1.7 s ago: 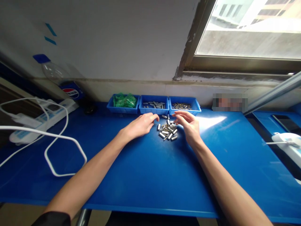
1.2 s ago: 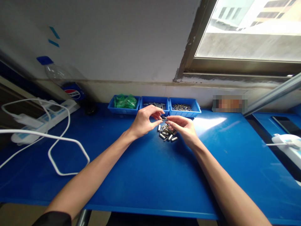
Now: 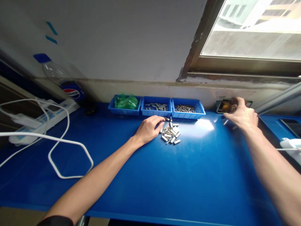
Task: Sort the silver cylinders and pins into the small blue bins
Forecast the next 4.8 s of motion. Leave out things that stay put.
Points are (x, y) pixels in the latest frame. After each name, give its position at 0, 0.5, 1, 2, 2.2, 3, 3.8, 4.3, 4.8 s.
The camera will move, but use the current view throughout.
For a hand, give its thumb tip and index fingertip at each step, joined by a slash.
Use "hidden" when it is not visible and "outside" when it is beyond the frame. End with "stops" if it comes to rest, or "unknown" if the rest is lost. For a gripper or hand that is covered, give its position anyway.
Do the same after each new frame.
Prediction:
silver cylinder: hidden hidden hidden hidden hidden (165, 115) (174, 123) (173, 121) (161, 106)
left hand: (164, 123)/(166, 122) (165, 125)/(166, 122) (162, 123)/(167, 122) (164, 132)/(169, 127) (160, 131)/(166, 127) (165, 117)/(165, 115) (168, 127)/(176, 124) (176, 124)/(174, 122) (162, 109)/(161, 105)
right hand: (223, 114)/(235, 101) (223, 114)/(234, 101) (224, 115)/(236, 101) (176, 121)/(178, 130) (176, 121)/(177, 130) (174, 123)/(172, 121) (180, 125)/(178, 125) (180, 123)/(181, 120) (179, 120)/(179, 119)

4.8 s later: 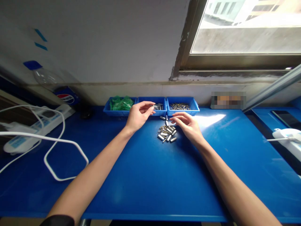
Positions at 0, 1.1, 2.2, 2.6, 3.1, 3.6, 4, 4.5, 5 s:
thin metal pin: hidden hidden (163, 126) (162, 120) (164, 123) hidden hidden hidden hidden
thin metal pin: hidden hidden hidden hidden hidden hidden hidden (161, 128) (160, 120)
left hand: (156, 108)/(155, 105) (158, 126)/(164, 124) (163, 129)/(164, 127) (162, 122)/(162, 121) (163, 122)/(159, 118) (164, 127)/(165, 123) (164, 128)/(165, 124) (162, 128)/(162, 125) (161, 122)/(155, 116)
right hand: (173, 118)/(173, 117) (173, 119)/(173, 118) (178, 118)/(176, 116) (175, 119)/(173, 117) (165, 125)/(165, 122) (176, 118)/(177, 108) (170, 116)/(168, 114) (174, 119)/(171, 118) (168, 125)/(165, 119)

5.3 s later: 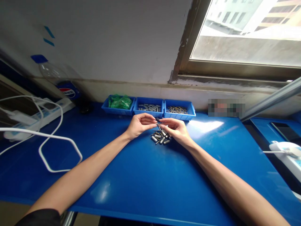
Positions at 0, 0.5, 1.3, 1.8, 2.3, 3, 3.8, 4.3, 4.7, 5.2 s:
thin metal pin: hidden hidden (154, 119) (150, 126) (154, 127) hidden hidden hidden hidden hidden
thin metal pin: hidden hidden hidden hidden hidden hidden (157, 127) (169, 116) hidden hidden
left hand: (157, 128)/(153, 120) (155, 126)/(157, 123) (153, 123)/(156, 116) (153, 123)/(153, 118) (155, 125)/(154, 121) (155, 127)/(160, 128) (156, 127)/(155, 122) (156, 127)/(160, 126) (157, 129)/(160, 130) (154, 123)/(158, 120)
right hand: (160, 127)/(159, 123) (171, 117)/(172, 110) (170, 121)/(168, 119) (165, 124)/(164, 121) (157, 134)/(152, 133) (171, 123)/(172, 112) (159, 128)/(159, 125) (170, 119)/(171, 113) (172, 120)/(173, 112) (171, 121)/(170, 115)

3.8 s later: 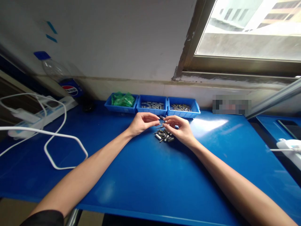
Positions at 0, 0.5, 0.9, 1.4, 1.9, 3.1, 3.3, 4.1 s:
thin metal pin: (162, 124) (174, 113) hidden hidden hidden hidden hidden hidden
left hand: (161, 124)/(159, 119) (160, 124)/(164, 123) (161, 127)/(165, 127) (158, 120)/(162, 117) (159, 122)/(157, 116) (159, 122)/(162, 121) (159, 118)/(159, 117) (160, 122)/(160, 119)
right hand: (163, 125)/(164, 122) (175, 116)/(175, 110) (177, 117)/(177, 109) (176, 118)/(175, 112) (169, 122)/(168, 118) (177, 118)/(175, 112) (171, 121)/(168, 117) (174, 121)/(169, 119)

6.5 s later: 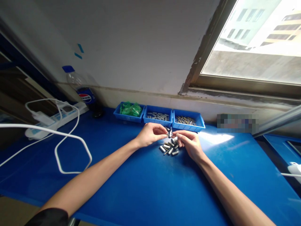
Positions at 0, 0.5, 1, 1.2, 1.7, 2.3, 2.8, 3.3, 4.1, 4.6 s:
left hand: (169, 138)/(168, 135) (162, 148)/(164, 145) (161, 144)/(165, 144) (162, 145)/(165, 145) (162, 138)/(164, 140) (158, 132)/(159, 132) (165, 136)/(166, 133) (167, 136)/(167, 135) (164, 139)/(164, 142) (163, 136)/(168, 138)
right hand: (176, 135)/(173, 134) (182, 133)/(182, 119) (182, 133)/(180, 122) (182, 133)/(180, 123) (182, 133)/(179, 125) (180, 132)/(178, 127) (174, 135)/(172, 131) (172, 137)/(170, 136) (184, 130)/(181, 123) (183, 131)/(179, 125)

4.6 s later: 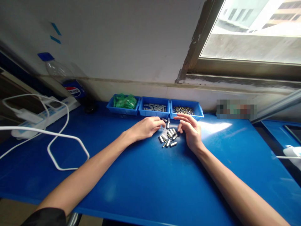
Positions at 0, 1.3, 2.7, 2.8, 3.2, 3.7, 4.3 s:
pile of silver cylinders and pins: (168, 138) (168, 138) (168, 138) (168, 138) (169, 135) (162, 130) (162, 130)
thin metal pin: hidden (171, 137) (171, 128) (171, 124) hidden hidden hidden
left hand: (160, 128)/(166, 129) (164, 136)/(171, 141) (173, 129)/(165, 126) (171, 126)/(165, 124) (174, 148)/(181, 135) (162, 137)/(167, 127) (156, 132)/(162, 126)
right hand: (180, 121)/(177, 116) (182, 122)/(184, 111) (172, 129)/(169, 126) (174, 125)/(172, 122) (187, 119)/(186, 112) (183, 118)/(180, 115) (164, 127)/(159, 121)

